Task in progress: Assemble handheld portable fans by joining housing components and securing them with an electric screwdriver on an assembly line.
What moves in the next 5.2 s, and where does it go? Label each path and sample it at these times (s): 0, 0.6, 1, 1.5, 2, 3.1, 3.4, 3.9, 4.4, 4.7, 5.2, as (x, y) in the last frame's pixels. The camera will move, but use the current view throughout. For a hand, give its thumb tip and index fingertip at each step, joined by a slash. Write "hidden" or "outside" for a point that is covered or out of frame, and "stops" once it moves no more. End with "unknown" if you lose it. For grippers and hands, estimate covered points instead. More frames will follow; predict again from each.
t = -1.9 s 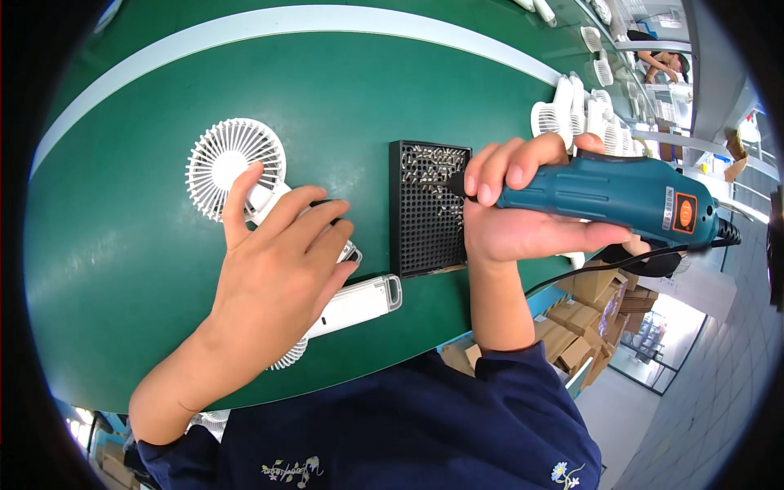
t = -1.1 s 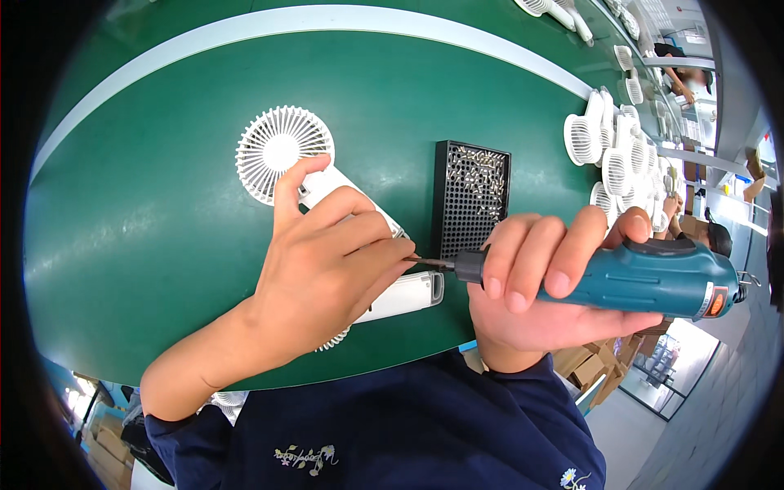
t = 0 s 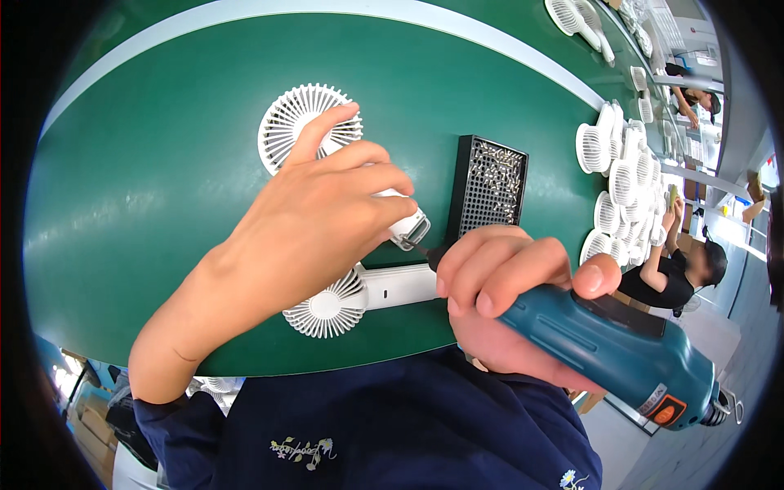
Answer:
teal electric screwdriver: (582, 337) (604, 301) (609, 290) (606, 312) (554, 364) (606, 289) (619, 287) (617, 277) (637, 253) (629, 250) (630, 289)
white handheld fan: (341, 165) (340, 161) (344, 160) (342, 162) (347, 161) (577, 26) stops
white handheld fan: (364, 294) (364, 294) (364, 294) (364, 294) (364, 294) (364, 294) (364, 294) (364, 294) (364, 294) (364, 294) (347, 304)
white handheld fan: hidden hidden hidden hidden hidden outside outside (254, 72) (311, 199) (300, 208) (315, 208)
left hand: (375, 233)/(404, 209) (394, 253)/(409, 239) (388, 252)/(390, 249) (386, 254)/(396, 242) (375, 226)/(407, 218) outside (284, 53)/(273, 28) (220, 101)/(277, 67) (359, 239)/(382, 185) (380, 316)/(368, 286) (398, 289)/(418, 266)
right hand: (596, 401)/(597, 281) (640, 360)/(641, 235) (654, 338)/(658, 226) (635, 370)/(638, 256) (568, 401)/(569, 309) (606, 319)/(600, 247) (625, 325)/(626, 245) (622, 314)/(622, 232) (635, 305)/(635, 200) (644, 293)/(641, 200) (657, 327)/(653, 234)

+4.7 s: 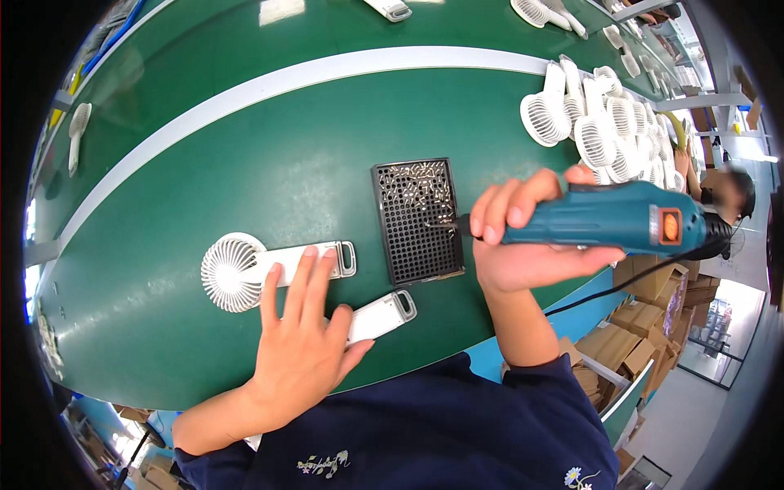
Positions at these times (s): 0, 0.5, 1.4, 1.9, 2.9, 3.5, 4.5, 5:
teal electric screwdriver: (586, 219) (550, 278) (521, 385) (477, 414) (586, 301) (543, 329) (470, 427) (592, 206)
white handheld fan: (347, 333) (306, 337) (307, 333) (308, 332) (304, 337) (307, 330) (312, 331) (318, 346)
white handheld fan: (270, 268) (269, 267) (269, 267) (269, 267) (269, 267) (269, 267) (269, 267) (294, 272)
left hand: (357, 344)/(335, 320) (350, 319)/(351, 297) (365, 332)/(365, 311) (368, 333)/(366, 315) (370, 332)/(369, 300) (376, 344)/(375, 326) (373, 337)/(385, 318) (321, 288)/(336, 269)
right hand: (628, 264)/(579, 154) (622, 316)/(543, 199) (532, 430)/(480, 334) (482, 449)/(412, 355) (652, 345)/(610, 214) (614, 360)/(556, 261) (487, 453)/(440, 385) (634, 266)/(573, 134)

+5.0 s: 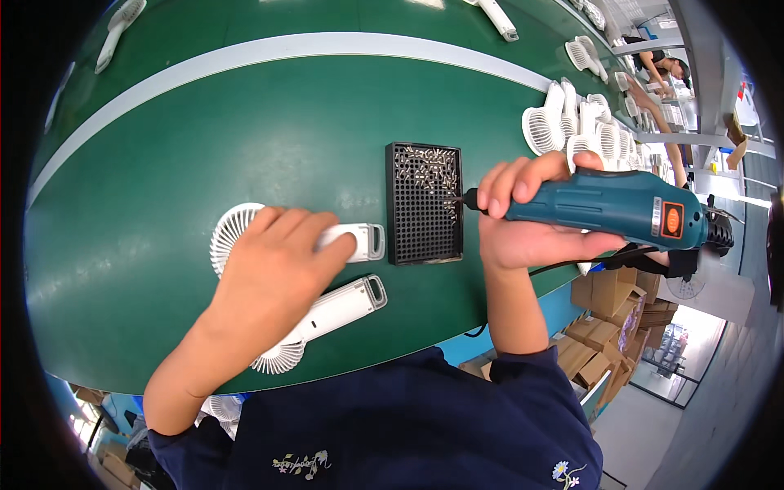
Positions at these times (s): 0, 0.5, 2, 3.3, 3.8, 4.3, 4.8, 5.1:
teal electric screwdriver: (594, 206) (578, 187) (559, 232) (564, 209) (557, 211) (571, 163) (583, 243) (576, 243)
white handheld fan: (290, 243) (304, 248) (304, 250) (307, 244) stops
left hand: (317, 263)/(337, 242) (341, 268)/(352, 245) (347, 271)/(351, 250) (350, 264)/(356, 224) (351, 264)/(356, 225) (352, 263)/(355, 225) (377, 260)/(375, 247) (374, 270)/(378, 245)
right hand: (623, 260)/(587, 145) (612, 243)/(571, 135) (603, 293)/(537, 155) (610, 277)/(537, 126) (591, 284)/(506, 137) (609, 223)/(551, 110) (650, 292)/(615, 151) (634, 289)/(588, 161)

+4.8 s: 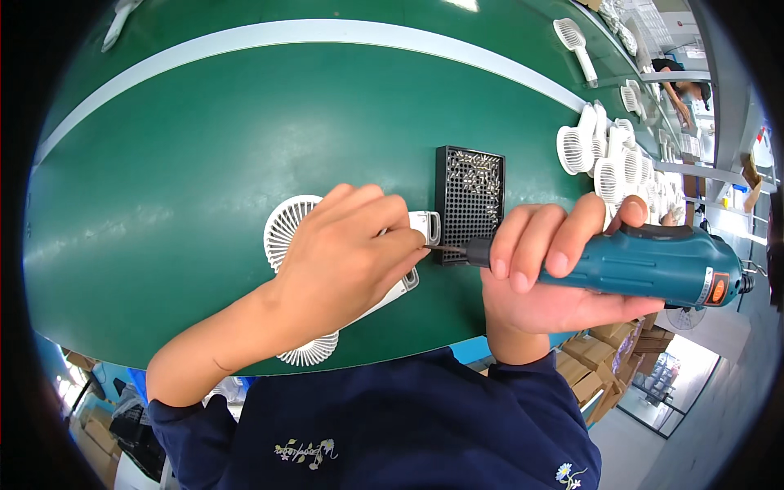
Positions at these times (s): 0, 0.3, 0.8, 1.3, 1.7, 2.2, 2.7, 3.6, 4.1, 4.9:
teal electric screwdriver: (612, 263) (606, 262) (598, 273) (584, 285) (617, 265) (592, 244) (586, 232) (608, 248) (609, 236) (612, 211)
white handheld fan: (342, 316) (342, 316) (342, 316) (342, 316) (340, 301) (344, 56) outside stops
white handheld fan: (345, 233) (344, 233) (340, 232) (341, 234) (345, 229) (359, 11) outside hidden hidden hidden
white handheld fan: outside outside outside outside outside outside outside (287, 172) (347, 202) (360, 198)
white handheld fan: (121, 20) (121, 20) (121, 20) (121, 20) (121, 20) (121, 20) (121, 20) (246, 130) (296, 183) (309, 258)
left hand: (413, 257)/(415, 245) (407, 267)/(417, 243) (390, 271)/(399, 230) (390, 272)/(399, 231) (376, 321)/(357, 267) (373, 55)/(369, 18) outside (287, 224)/(242, 209) (356, 302)/(382, 218) (413, 275)/(439, 221)
right hand: (663, 313)/(652, 187) (648, 309)/(627, 191) (616, 335)/(580, 214) (602, 337)/(563, 224) (640, 312)/(627, 214) (614, 269)/(588, 206) (605, 251)/(578, 196) (624, 290)/(602, 204) (623, 282)/(610, 187) (635, 266)/(614, 156)

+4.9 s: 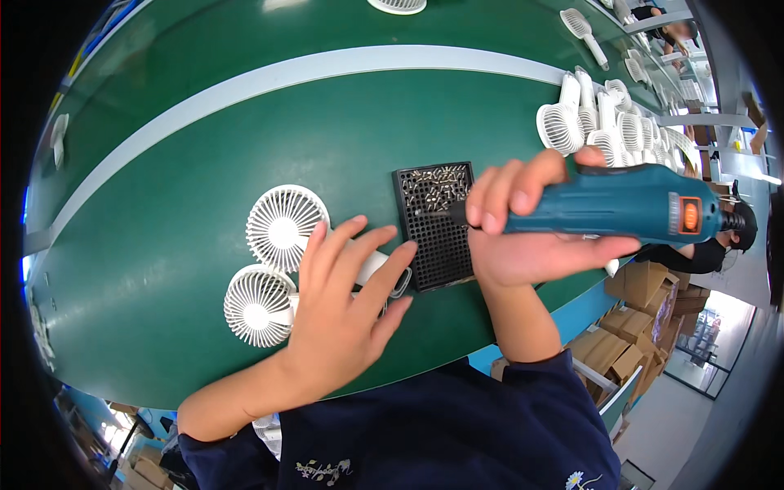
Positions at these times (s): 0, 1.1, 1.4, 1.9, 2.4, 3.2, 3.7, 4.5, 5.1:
teal electric screwdriver: (600, 207) (588, 262) (587, 271) (577, 318) (566, 331) (601, 226) (592, 245) (557, 348) (521, 389)
left hand: (397, 303)/(408, 250) (399, 291)/(396, 284) (398, 295)/(394, 286) (392, 288)/(407, 246) (395, 288)/(411, 246) (399, 271)/(407, 236) (403, 282)/(401, 275) (401, 298)/(396, 287) (392, 294)/(396, 282)
right hand: (638, 265)/(591, 140) (642, 293)/(576, 190) (641, 315)/(558, 212) (610, 361)/(550, 261) (586, 391)/(545, 277) (648, 283)/(599, 151) (645, 288)/(572, 178) (583, 398)/(527, 298) (479, 380)/(466, 340)

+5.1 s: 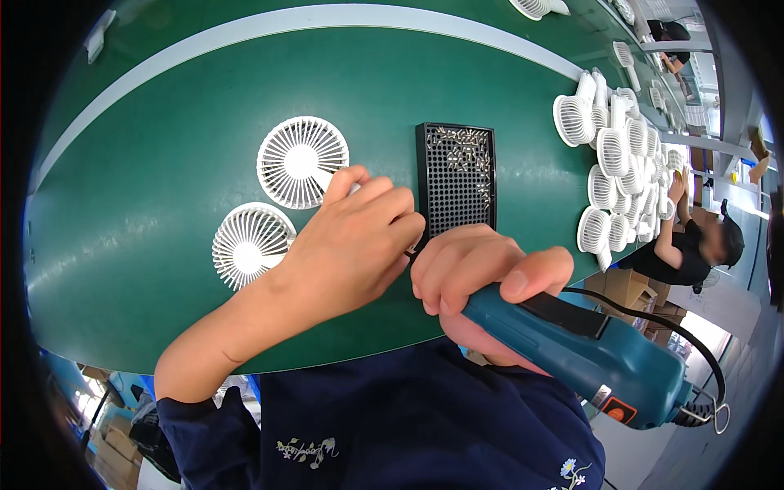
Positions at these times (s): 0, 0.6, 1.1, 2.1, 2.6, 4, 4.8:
teal electric screwdriver: (564, 343) (612, 279) (602, 289) (551, 346) (627, 202) (549, 389) (574, 359)
white handheld fan: (288, 252) (288, 252) (293, 256) (293, 256) (303, 257) (300, 260) (306, 254)
left hand: (397, 255)/(404, 241) (406, 274)/(419, 256) (395, 287)/(403, 273) (341, 290)/(355, 263) (352, 283)/(356, 259) (382, 298)/(391, 277) (380, 286)/(393, 257)
right hand: (516, 336)/(510, 287) (647, 323)/(638, 230) (643, 327)/(629, 234) (543, 393)/(500, 279) (654, 268)/(632, 143) (562, 404)/(538, 348) (593, 399)/(577, 318)

